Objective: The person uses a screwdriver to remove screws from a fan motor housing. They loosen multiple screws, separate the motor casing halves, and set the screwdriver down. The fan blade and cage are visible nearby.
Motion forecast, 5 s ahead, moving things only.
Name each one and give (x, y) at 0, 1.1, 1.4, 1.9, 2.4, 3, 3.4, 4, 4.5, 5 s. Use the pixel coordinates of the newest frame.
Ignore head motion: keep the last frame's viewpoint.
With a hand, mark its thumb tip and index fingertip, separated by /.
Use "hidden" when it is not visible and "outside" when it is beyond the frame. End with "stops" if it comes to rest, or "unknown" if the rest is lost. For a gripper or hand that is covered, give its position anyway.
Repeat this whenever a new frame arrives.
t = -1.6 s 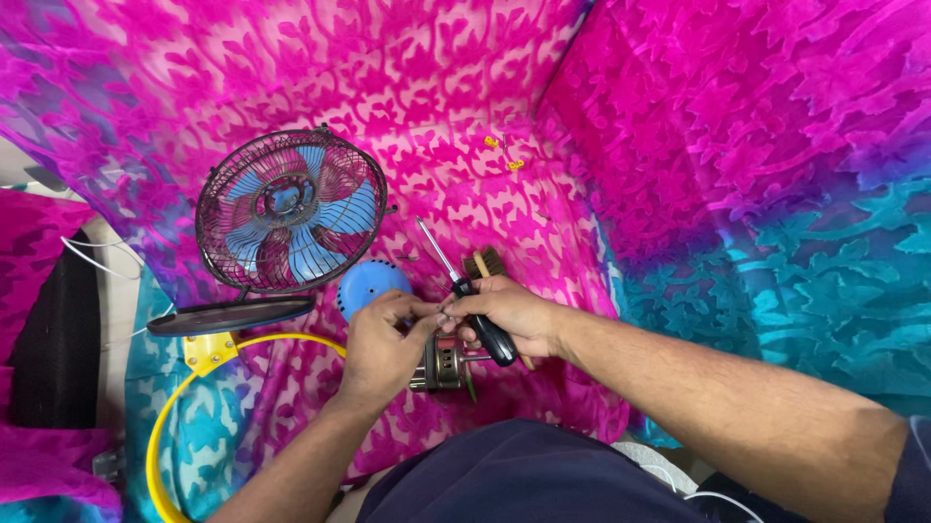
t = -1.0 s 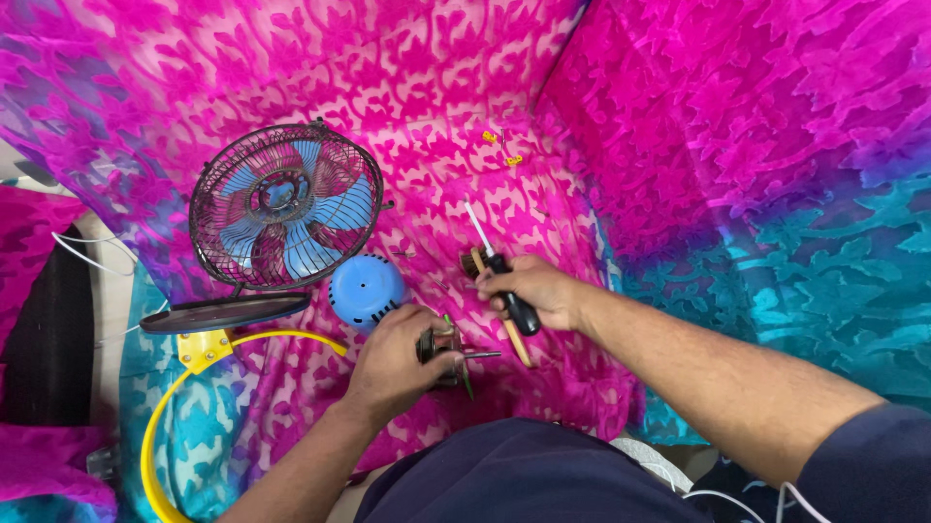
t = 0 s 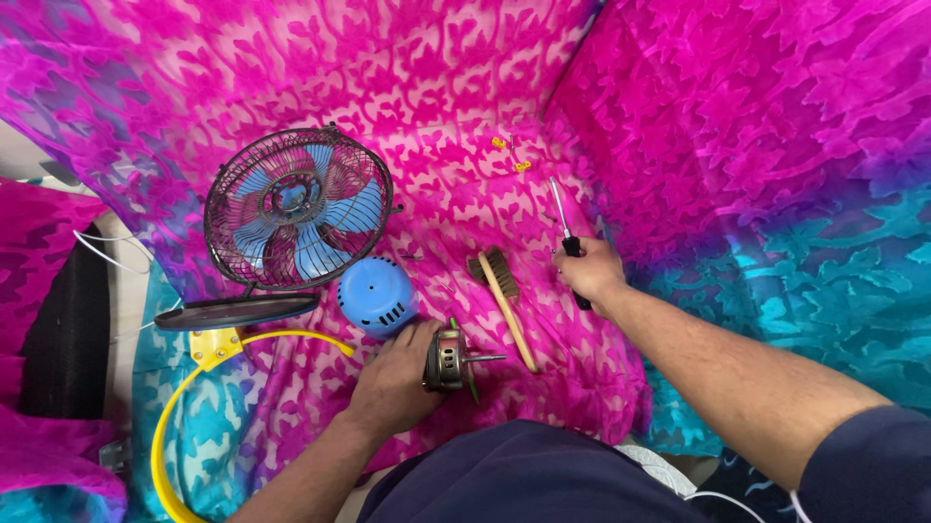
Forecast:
black-handled screwdriver: (570, 244) (467, 292) (466, 299) (469, 317) (490, 297) (482, 269) (478, 232) (460, 151) (461, 192) (465, 225)
metal fan motor: (445, 359) (445, 362) (446, 362) (439, 358) (440, 338) (437, 309) (424, 284) (333, 170) (308, 191) (312, 225)
left hand: (443, 381)/(436, 320) (453, 394)/(445, 319) (454, 394)/(449, 319) (439, 367)/(438, 316) (455, 358)/(437, 312) (457, 335)/(427, 269) (373, 240)/(388, 229) (307, 145)/(297, 105) (293, 175)/(277, 118) (298, 213)/(293, 164)
right hand: (557, 261)/(558, 260) (462, 317)/(469, 323) (461, 324)/(475, 332) (461, 340)/(481, 347) (466, 321)/(485, 321) (454, 286)/(460, 301) (448, 245)/(459, 261) (418, 182)/(414, 177) (478, 205)/(477, 234) (476, 251)/(471, 270)

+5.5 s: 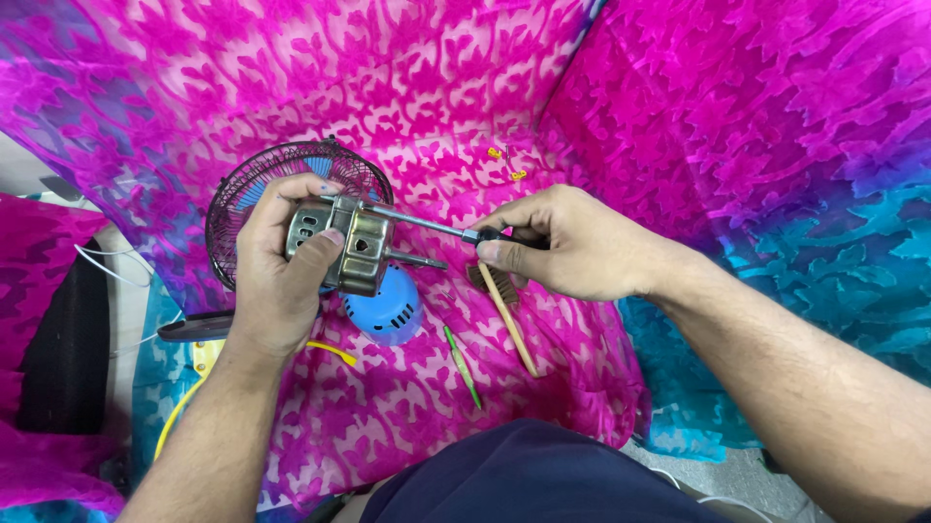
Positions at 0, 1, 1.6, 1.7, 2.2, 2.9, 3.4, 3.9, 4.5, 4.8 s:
black-handled screwdriver: (471, 235) (452, 262) (460, 277) stops
metal fan motor: (342, 244) (343, 280) (354, 303) (354, 303) (358, 299) (358, 301) (368, 299) (366, 302) stops
left hand: (332, 233)/(332, 193) (340, 251)/(336, 233) (347, 278)/(342, 260) (346, 275)/(344, 259) (347, 275)/(345, 257) (352, 273)/(347, 255) (364, 271)/(360, 255) (356, 276)/(355, 261) (361, 279)/(358, 260) (366, 281)/(362, 265)
right hand: (483, 256)/(480, 273) (461, 288)/(477, 276) (469, 303)/(505, 284) (470, 290)/(493, 289) (476, 301)/(499, 281) (473, 295)/(489, 266) (477, 294)/(507, 270) (481, 286)/(510, 284) (477, 269)/(494, 288) (481, 285)/(505, 281)

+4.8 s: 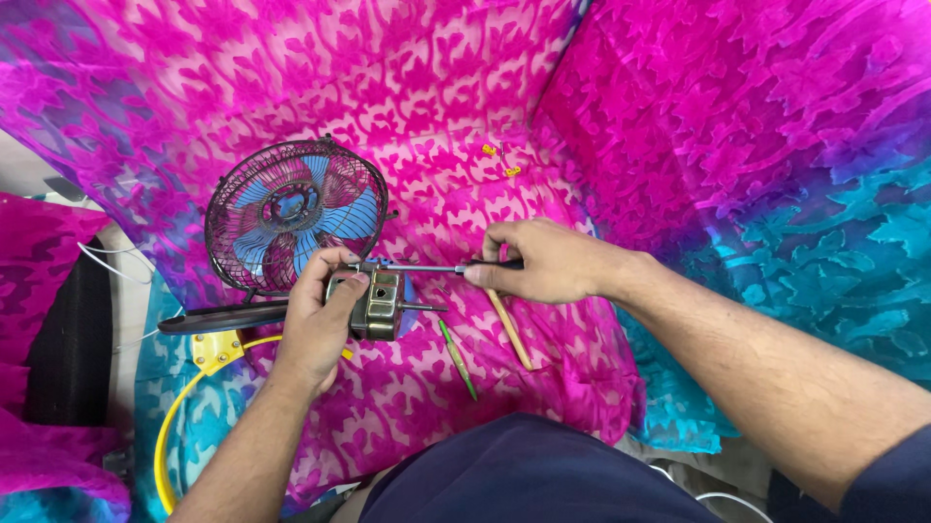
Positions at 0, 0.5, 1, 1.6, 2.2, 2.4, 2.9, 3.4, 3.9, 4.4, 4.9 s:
black-handled screwdriver: (461, 269) (467, 270) (470, 276) (475, 275) (477, 275) (475, 276) (471, 276) (467, 279) (472, 284) (481, 293) (482, 297)
metal fan motor: (368, 302) (376, 306) (384, 309) (390, 308) (390, 310) (387, 309) (388, 314) (379, 314) (387, 317) (393, 320) (394, 320)
left hand: (363, 277)/(358, 261) (364, 280)/(363, 264) (377, 283)/(375, 270) (380, 283)/(380, 268) (380, 277)/(382, 270) (363, 270)/(375, 268) (363, 277)/(374, 276) (356, 274)/(365, 274) (365, 279)/(373, 279) (372, 283)/(380, 284) (376, 283)/(381, 284)
right hand: (477, 279)/(501, 275) (474, 285)/(499, 275) (481, 290)/(508, 283) (488, 278)/(505, 276) (488, 270)/(507, 278) (494, 282)/(511, 281) (487, 277)/(507, 279) (485, 290)/(502, 282) (476, 284)/(497, 293) (489, 286)/(517, 303) (488, 293)/(513, 312)

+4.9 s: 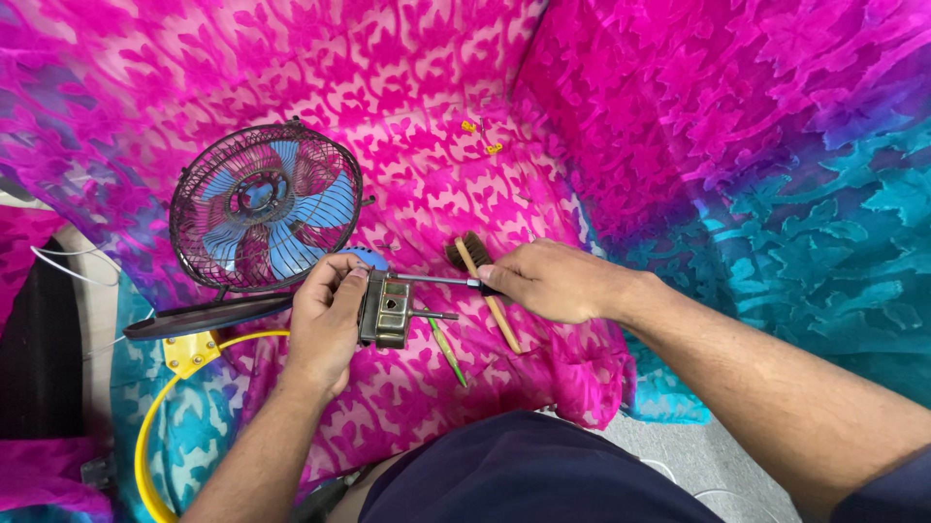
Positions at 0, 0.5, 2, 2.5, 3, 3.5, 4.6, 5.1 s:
black-handled screwdriver: (474, 282) (466, 273) (459, 275) (458, 274) (457, 274) (472, 300) (480, 328) (477, 325)
metal fan motor: (383, 309) (374, 308) (369, 312) (368, 315) (369, 316) (396, 343) (408, 360) (405, 361)
left hand: (361, 272)/(367, 273) (351, 268)/(362, 266) (343, 270)/(353, 273) (344, 273)/(351, 276) (342, 274)/(352, 278) (371, 310)/(379, 311) (393, 331)/(389, 324) (390, 333)/(392, 337)
right hand: (480, 278)/(507, 296) (474, 265)/(503, 285) (465, 269)/(504, 284) (467, 268)/(512, 285) (474, 287)/(497, 288) (479, 292)/(520, 302) (486, 343)/(504, 328) (488, 337)/(503, 332)

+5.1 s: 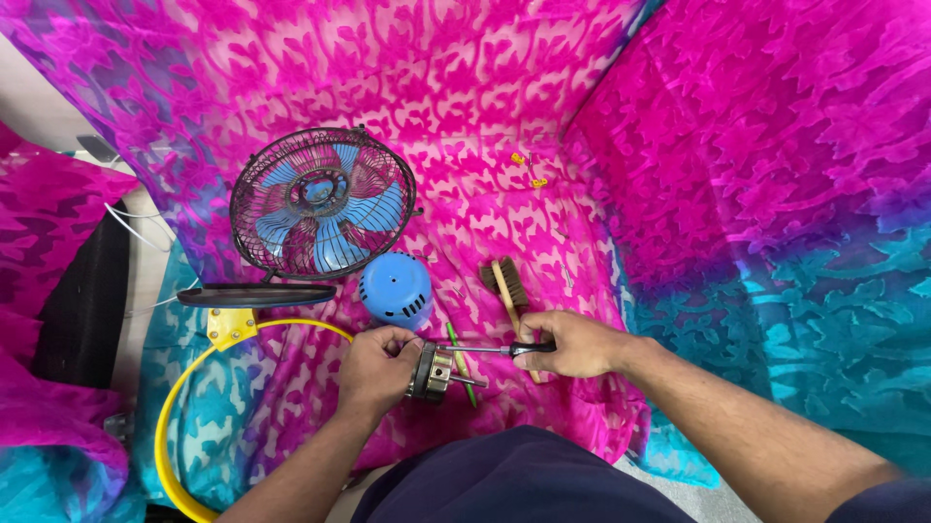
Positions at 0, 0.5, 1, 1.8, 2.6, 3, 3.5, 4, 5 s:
right hand: (516, 362)/(531, 359) (515, 342)/(533, 363) (516, 353)/(533, 361) (506, 339)/(534, 370) (506, 357)/(528, 344) (507, 337)/(537, 355) (506, 341)/(535, 365) (503, 336)/(537, 356) (510, 357)/(525, 348)

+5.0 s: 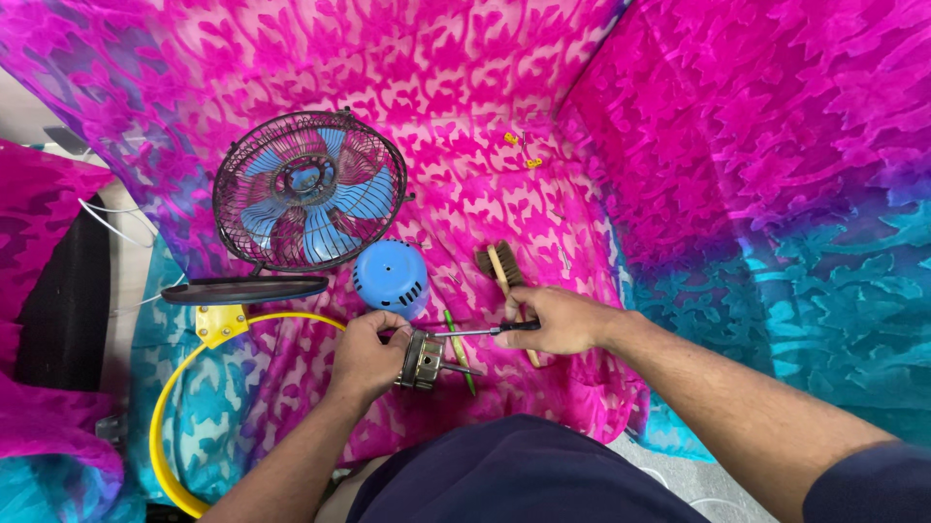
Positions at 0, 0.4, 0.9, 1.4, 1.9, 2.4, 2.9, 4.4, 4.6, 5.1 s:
black-handled screwdriver: (496, 330) (496, 333) (494, 341) (489, 343) (489, 343) (492, 338) (500, 310) (452, 328) (454, 328) (479, 296)
metal fan motor: (420, 360) (417, 360) (415, 360) (412, 363) (414, 357) (415, 362) (430, 364) (439, 371) stops
long thin metal screw: hidden hidden hidden hidden hidden hidden hidden (466, 360) (467, 360) (470, 328)
left hand: (407, 331)/(408, 331) (405, 331)/(409, 334) (401, 330)/(401, 333) (401, 330)/(401, 334) (399, 333)/(403, 331) (403, 331)/(401, 330) (413, 338)/(407, 335) (428, 339)/(422, 338) (427, 338)/(421, 336) (430, 322)/(427, 319)
right hand: (503, 340)/(519, 330) (502, 343)/(526, 336) (500, 345)/(520, 348) (496, 344)/(517, 356) (500, 338)/(529, 358) (496, 333)/(524, 351) (493, 339)/(505, 331) (462, 352)/(465, 351) (464, 354)/(465, 353) (476, 320)/(477, 322)

